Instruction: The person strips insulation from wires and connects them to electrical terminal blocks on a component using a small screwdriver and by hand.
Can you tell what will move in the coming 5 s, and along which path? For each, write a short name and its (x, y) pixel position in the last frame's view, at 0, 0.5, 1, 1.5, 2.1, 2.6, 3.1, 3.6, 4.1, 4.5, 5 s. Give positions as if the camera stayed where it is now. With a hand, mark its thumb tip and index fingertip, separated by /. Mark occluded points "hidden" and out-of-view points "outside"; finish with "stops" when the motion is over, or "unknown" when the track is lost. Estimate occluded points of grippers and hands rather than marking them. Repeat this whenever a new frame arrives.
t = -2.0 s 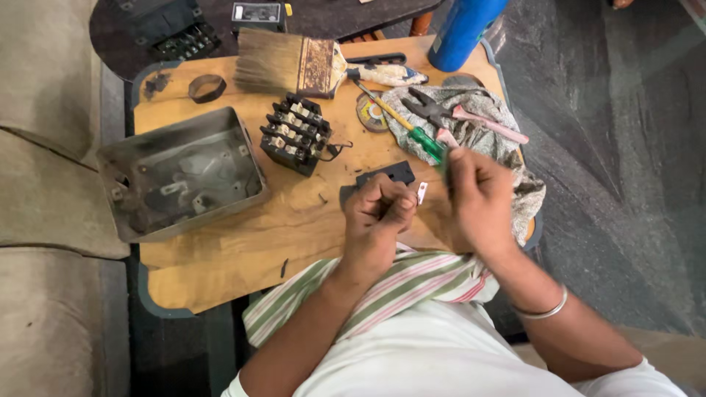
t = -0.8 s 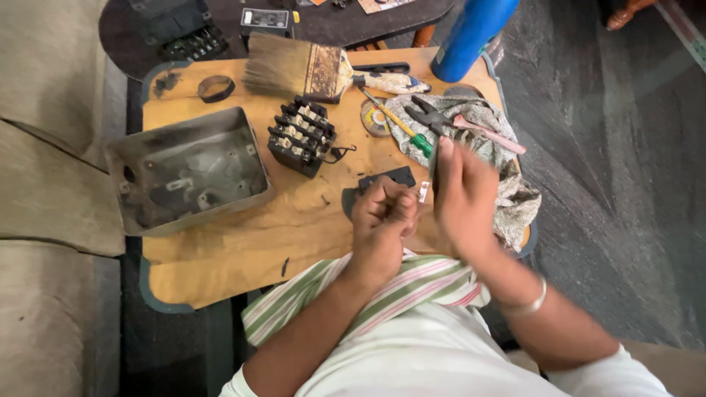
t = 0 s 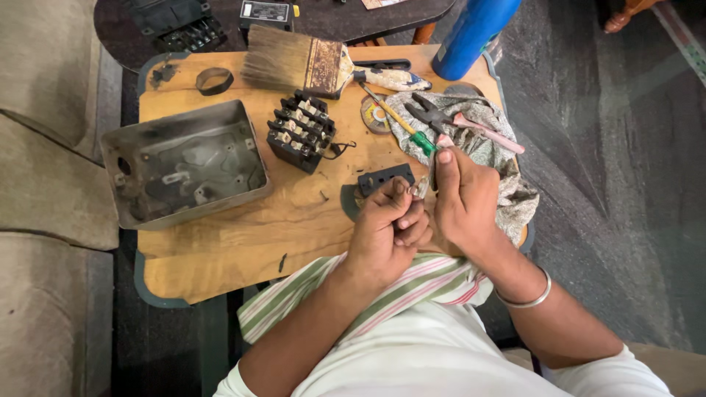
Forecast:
small bent metal contact strip: (419, 190) (423, 187) (420, 191) (423, 192) (424, 192) (444, 207) (443, 215) (444, 207) (420, 197) stops
dark gray abrasive piece: (432, 171) (457, 177) (431, 191) (430, 198) (433, 193) (472, 173) (470, 204) (462, 230) (465, 196) (458, 199) (458, 188)
left hand: (402, 187)/(402, 201) (404, 186)/(403, 198) (408, 189)/(405, 199) (412, 190)/(406, 196) (414, 189)/(411, 196) (431, 200)/(428, 211) (429, 202)/(439, 206) (428, 199)/(438, 199) (416, 190)/(435, 201) (414, 184)/(432, 199) (413, 186)/(428, 194)
right hand: (447, 151)/(440, 175) (473, 156)/(465, 188) (445, 171)/(444, 201) (444, 177)/(443, 200) (429, 186)/(447, 192) (474, 178)/(473, 161) (481, 191)/(471, 194) (465, 217)/(459, 211) (475, 184)/(465, 171) (468, 178)/(463, 165) (471, 167)/(461, 159)

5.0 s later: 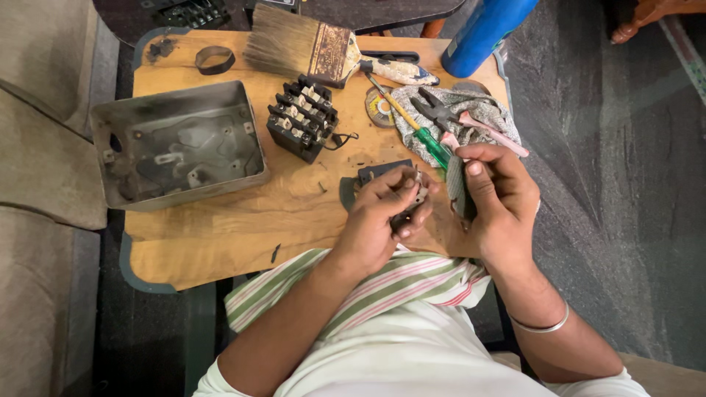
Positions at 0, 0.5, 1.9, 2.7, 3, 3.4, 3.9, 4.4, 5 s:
small bent metal contact strip: (419, 191) (414, 187) (407, 173) (423, 192) (432, 169) (424, 180) (418, 191) (420, 194) (428, 181)
dark gray abrasive piece: (458, 185) (446, 181) (405, 192) (431, 172) (449, 159) (434, 175) (425, 190) (429, 186) (448, 188)
left hand: (412, 181)/(427, 190) (405, 180)/(424, 177) (398, 179)/(404, 169) (427, 210)/(430, 169) (423, 194)/(432, 184) (422, 193)/(431, 190) (417, 187)/(427, 179) (420, 191)/(427, 182) (414, 185)/(424, 183)
right hand: (472, 164)/(463, 155) (461, 170)/(453, 159) (420, 183)/(427, 182) (447, 158)/(452, 157) (465, 148)/(461, 143) (450, 165)/(454, 162) (441, 179)/(452, 182) (446, 173)/(457, 181) (464, 178)/(473, 178)

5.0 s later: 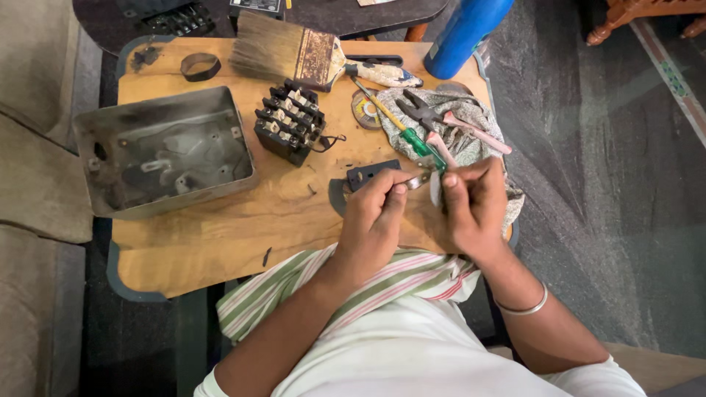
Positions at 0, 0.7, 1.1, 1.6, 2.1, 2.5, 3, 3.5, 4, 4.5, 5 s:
small bent metal contact strip: (416, 182) (410, 192) (411, 190) (406, 187) (407, 184) (404, 181) (403, 182) (404, 179) (419, 169) (432, 162) (448, 182)
dark gray abrasive piece: (436, 189) (420, 185) (419, 179) (418, 178) (423, 167) (406, 195) (412, 190) (411, 189) (426, 206) (431, 206) hidden
gray patterned rag: (469, 143) (469, 143) (469, 143) (469, 143) (469, 143) (469, 143) (469, 143) (469, 143) (469, 143) (471, 150) (489, 143)
left hand: (403, 187)/(412, 184) (404, 186)/(410, 190) (402, 185)/(409, 187) (396, 185)/(407, 185) (396, 185)/(404, 189) (394, 183)/(404, 185) (395, 183)/(405, 184) (396, 180)/(405, 179) (397, 181)/(406, 176) (417, 181)/(423, 172) (453, 185)/(454, 173)
right hand: (451, 178)/(459, 178) (433, 178)/(446, 189) (435, 168)/(450, 182) (431, 168)/(446, 185) (438, 159)/(448, 175) (422, 184)/(432, 195) (427, 176)/(439, 188) (426, 179)/(434, 178) (430, 203)/(445, 201) (468, 217)/(472, 204) (470, 198)/(466, 188)

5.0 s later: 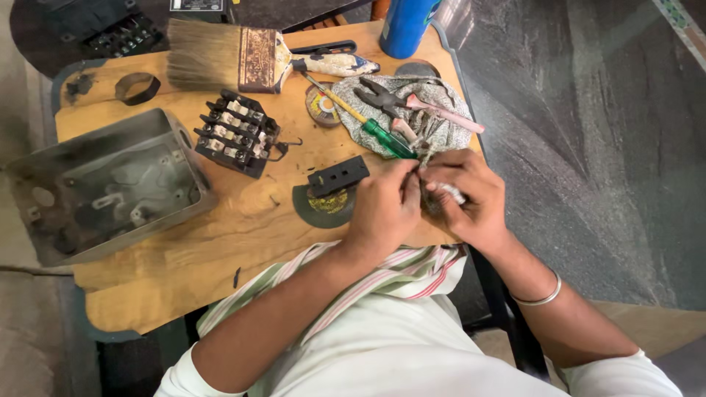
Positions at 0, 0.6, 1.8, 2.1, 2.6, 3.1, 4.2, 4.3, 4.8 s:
small bent metal contact strip: (409, 174) (432, 191) (428, 209) (429, 203) (414, 192) (410, 197) (391, 183) (389, 179) (342, 166)
gray patterned rag: (436, 132) (449, 140) (434, 142) (437, 144) (437, 133) (414, 138) stops
left hand: (418, 175)/(418, 161) (418, 203)/(425, 195) (419, 203)/(421, 201) (415, 207)/(423, 198) (392, 199)/(398, 190) (388, 206)/(393, 198) (367, 198)/(378, 183) (374, 204)/(377, 189) (356, 179)/(365, 171)
right hand: (437, 187)/(430, 177) (483, 143)/(480, 139) (436, 213)/(435, 201) (446, 201)/(443, 188) (480, 151)/(479, 148) (442, 189)/(434, 178) (412, 169)/(408, 168) (408, 164)/(402, 164) (367, 150)/(357, 148)

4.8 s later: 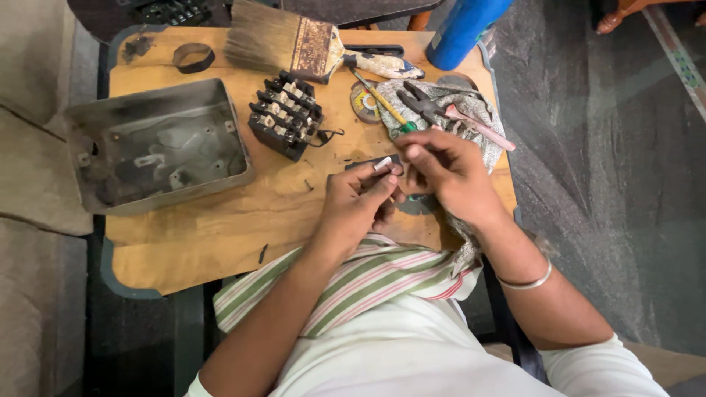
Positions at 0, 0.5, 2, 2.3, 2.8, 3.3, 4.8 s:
small bent metal contact strip: (383, 165) (374, 162) (389, 184) (392, 187) (401, 191) (405, 197) (409, 196)
dark gray abrasive piece: (416, 204) (412, 206) (396, 163) (400, 164) (406, 168) (411, 178) (415, 171)
left hand: (396, 178)/(403, 172) (389, 176)/(392, 152) (372, 171)/(392, 186) (378, 169)/(396, 186) (392, 183)/(412, 176) (396, 189)/(417, 184) (406, 186)/(416, 191)
right hand: (411, 152)/(401, 149) (422, 222)/(421, 196) (415, 167)/(416, 151) (418, 169)/(420, 158) (425, 171)/(425, 161) (431, 180)/(432, 175) (432, 177)/(430, 165)

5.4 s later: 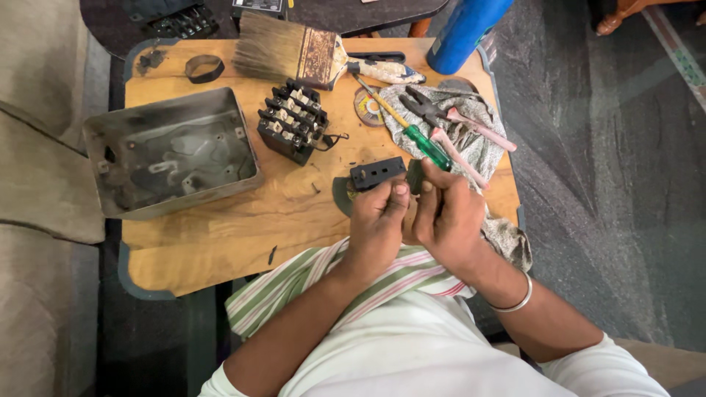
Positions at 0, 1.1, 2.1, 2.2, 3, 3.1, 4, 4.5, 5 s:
dark gray abrasive piece: (415, 175) (435, 184) (421, 182) (422, 174) (424, 172) (426, 180) (424, 175) (422, 175) (423, 166)
left hand: (404, 183)/(417, 184) (408, 199)/(425, 175) (411, 189)/(420, 176) (413, 194)/(424, 177) stops
right hand: (434, 182)/(432, 170) (448, 184)/(453, 168) (433, 181)/(435, 173) (435, 177)/(438, 169) (439, 177)/(440, 166) (439, 181)/(441, 173) (438, 177)/(441, 169) (436, 177)/(438, 169) (438, 168)/(440, 158)

